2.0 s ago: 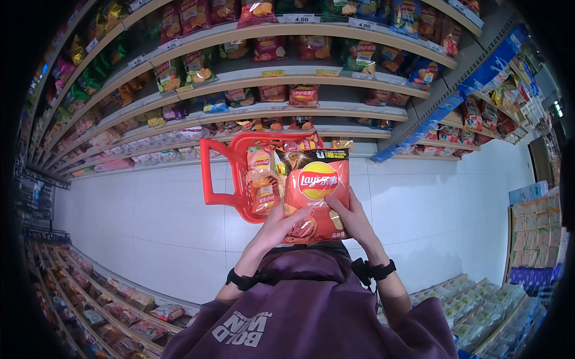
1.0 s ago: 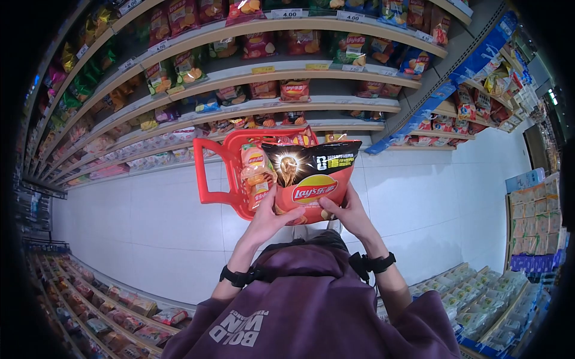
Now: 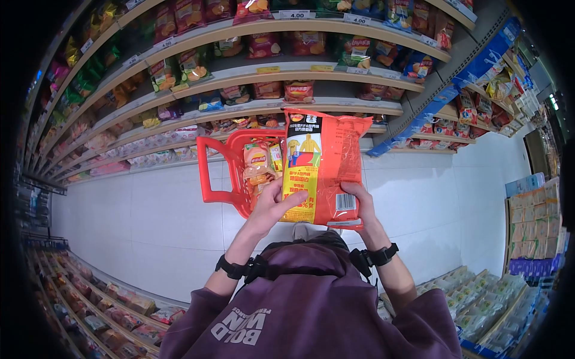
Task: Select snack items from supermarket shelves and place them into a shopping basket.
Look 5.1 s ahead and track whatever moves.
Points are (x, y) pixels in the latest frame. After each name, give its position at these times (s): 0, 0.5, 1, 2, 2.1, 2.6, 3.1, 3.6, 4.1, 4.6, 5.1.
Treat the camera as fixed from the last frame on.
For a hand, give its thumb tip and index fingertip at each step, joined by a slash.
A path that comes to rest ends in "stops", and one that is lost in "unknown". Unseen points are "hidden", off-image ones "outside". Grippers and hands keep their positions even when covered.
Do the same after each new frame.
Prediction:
red Lay's chip bag with black top: (323, 169) (324, 171) (330, 175) (363, 185) (372, 182) (390, 183) (391, 184) (394, 188) (393, 182) (398, 172) (390, 187)
left hand: (302, 194)/(300, 180) (309, 203)/(302, 178) (315, 203)/(310, 183) (362, 196)/(359, 184) (371, 187)/(362, 166) (388, 181)/(381, 179) (395, 177)/(384, 174) (396, 182)/(385, 178) stops
right hand: (341, 184)/(330, 173) (329, 193)/(339, 164) (338, 190)/(345, 168) (373, 173)/(360, 172) (386, 169)/(368, 170) (404, 167)/(389, 170) (397, 189)/(397, 172) (401, 193)/(396, 175) (401, 189)/(396, 174) (407, 192)/(402, 175) (396, 194)/(392, 177)

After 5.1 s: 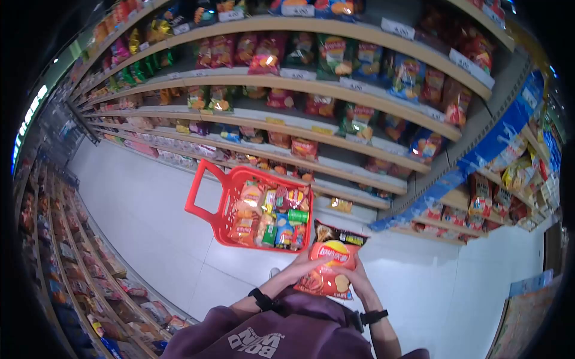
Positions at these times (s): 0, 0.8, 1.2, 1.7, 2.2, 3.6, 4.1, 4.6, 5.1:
red Lay's chip bag with black top: (332, 260) (283, 236) (274, 209) (298, 201) (309, 213) hidden hidden hidden hidden
left hand: (330, 257)/(327, 250) (283, 237)/(276, 235) (268, 209)/(266, 207) (291, 200)/(286, 199) (287, 221)/(281, 214) (298, 203)/(297, 202) (300, 200)/(300, 199) (299, 189)/(298, 187) (306, 148)/(298, 149)
right hand: (333, 269)/(344, 252) (289, 245)/(304, 228) (277, 215)/(289, 205) (298, 209)/(304, 203) (311, 215)/(312, 210) (344, 139)/(342, 136) (347, 133)/(346, 130) (342, 136)/(341, 133) (342, 134)/(341, 130)

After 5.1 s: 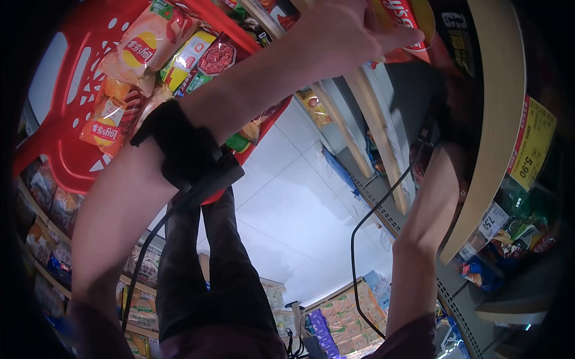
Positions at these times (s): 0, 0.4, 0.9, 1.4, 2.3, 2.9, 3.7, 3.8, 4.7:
red shopping basket: (153, 90) (153, 90) (153, 90) (153, 90) (144, 126) (170, 101) (140, 164) (136, 175) (127, 224)
left hand: (424, 57)/(375, 12) (413, 38)/outside (383, 65)/(355, 21) (129, 220)/(137, 217) unknown
right hand: (447, 71)/(452, 62) (449, 65)/(456, 57) (457, 97)/(466, 90) (258, 231)/(265, 217) (283, 282)/(282, 274) (270, 264)/(271, 260) unknown

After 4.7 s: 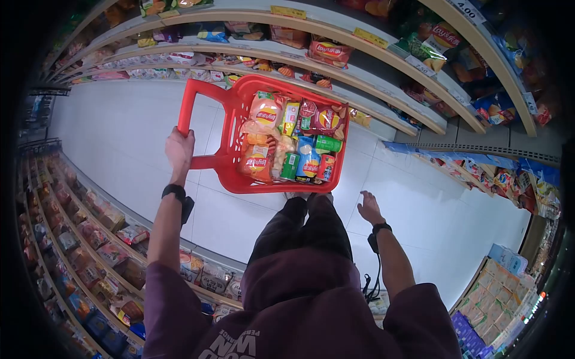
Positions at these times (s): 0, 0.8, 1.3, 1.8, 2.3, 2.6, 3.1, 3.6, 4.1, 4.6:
green Lay's chip can with yellow lid: (329, 144) (317, 153) (318, 202) (330, 214) (368, 237) (353, 240) (340, 231) (320, 267) (342, 263) (339, 263)
left hand: (190, 131)/(182, 132) (190, 129)/(180, 130) (207, 131)/(187, 115) (329, 232)/(330, 187) (325, 253)/(335, 186) (283, 263)/(348, 191) (254, 218)/(338, 161) (231, 236)/(350, 191) (262, 235)/(367, 201) (273, 224)/(360, 191)
right hand: (360, 205)/(362, 192) (318, 165)/(324, 145) (312, 213)/(318, 186) (348, 215)/(334, 192) (346, 260)/(390, 164) (385, 282)/(433, 182) (325, 298)/(422, 183) (296, 298)/(374, 265) (310, 286)/(386, 277) (389, 291)/(380, 245)

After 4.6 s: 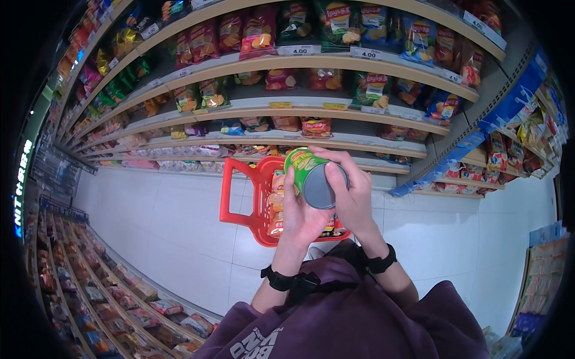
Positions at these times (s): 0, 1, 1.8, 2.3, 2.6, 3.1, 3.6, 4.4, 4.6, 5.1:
green Lay's chip can with yellow lid: (314, 177) (322, 170) (334, 176) (327, 170) (350, 181) (416, 183) (428, 155) (461, 176) stops
left hand: (285, 168)/(321, 159) (302, 174)/(297, 155) (328, 195)/(314, 164) (325, 198)/(300, 165) (348, 209)/(334, 169) (409, 220)/(414, 187) (434, 171)/(416, 145) (457, 168)/(452, 173) (463, 189)/(452, 177) (461, 187)/(454, 176)
right hand: (329, 166)/(319, 155) (316, 180)/(328, 152) (363, 162)/(342, 155) (347, 174)/(340, 151) (352, 180)/(350, 161) (443, 171)/(410, 154) (443, 158)/(441, 140) (468, 159)/(467, 157) (464, 163)/(464, 159) (461, 179)/(461, 161)

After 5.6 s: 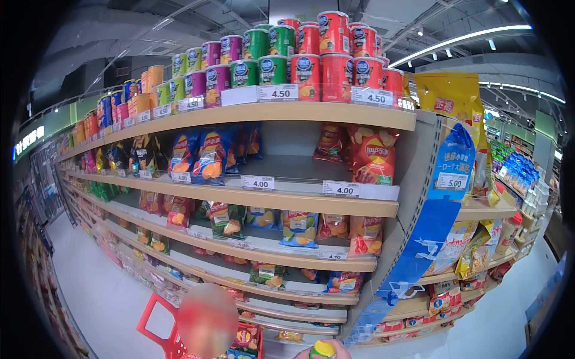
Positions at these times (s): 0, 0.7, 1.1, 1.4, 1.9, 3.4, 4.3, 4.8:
green Lay's chip can with yellow lid: (323, 351) (298, 358) (232, 352) (178, 349) (174, 354) outside (174, 316) (220, 323)
red shopping basket: (220, 339) (220, 339) (220, 339) (220, 339) (220, 339) (230, 347) (246, 356) (257, 347)
left hand: outside/(325, 358) outside/(300, 354) (221, 347)/(239, 353) (164, 342)/(181, 348) (167, 351)/(174, 350) (159, 337)/(154, 324) (172, 338)/(169, 325) (189, 347)/(182, 335)
right hand: (317, 358)/(322, 342) outside/(294, 351) (241, 342)/(241, 338) (182, 339)/(186, 332) (169, 345)/(180, 339) (207, 354)/(207, 351) (172, 307)/(184, 290) (225, 314)/(226, 306)

